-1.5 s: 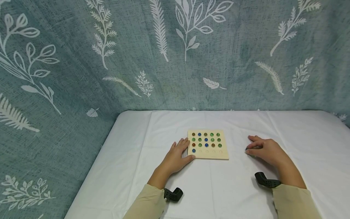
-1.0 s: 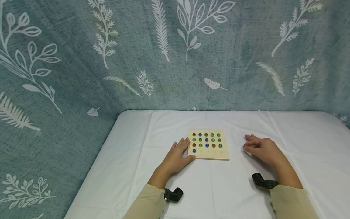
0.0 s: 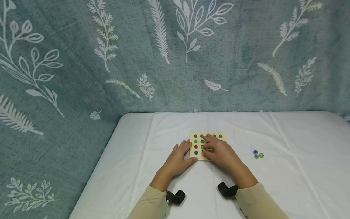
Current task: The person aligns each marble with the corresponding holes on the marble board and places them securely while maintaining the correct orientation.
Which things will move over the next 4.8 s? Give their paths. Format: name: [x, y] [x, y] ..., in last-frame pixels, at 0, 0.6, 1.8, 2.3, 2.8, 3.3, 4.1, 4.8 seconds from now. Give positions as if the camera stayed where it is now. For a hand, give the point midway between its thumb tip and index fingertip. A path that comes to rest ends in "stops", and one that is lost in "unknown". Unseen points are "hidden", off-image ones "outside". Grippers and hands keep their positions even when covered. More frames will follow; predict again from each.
right hand: [205, 150] [204, 152] [226, 145] [250, 143] [256, 147] [255, 149] [254, 149] [248, 152]

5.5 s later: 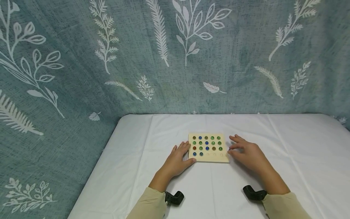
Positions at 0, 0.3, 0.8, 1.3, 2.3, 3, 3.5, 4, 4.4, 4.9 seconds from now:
dark blue glass marble: [229, 150] [221, 151] [208, 153] stops
green glass marble: [252, 158] [252, 158] [252, 158] [252, 158] [252, 158] [252, 158] [251, 158] [251, 158] [251, 157] [241, 151]
right hand: [230, 148] [219, 151] [210, 154] [209, 154] [246, 147] [252, 154] [251, 156] [250, 156] [250, 155] [240, 150]

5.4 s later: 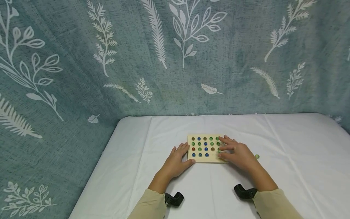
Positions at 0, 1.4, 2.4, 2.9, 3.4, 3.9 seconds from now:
yellow-green glass marble: [257, 156] [257, 156] [257, 156] [257, 156] [254, 154] [234, 152]
right hand: [220, 151] [219, 152] [255, 149] [256, 154] [254, 152] [234, 151]

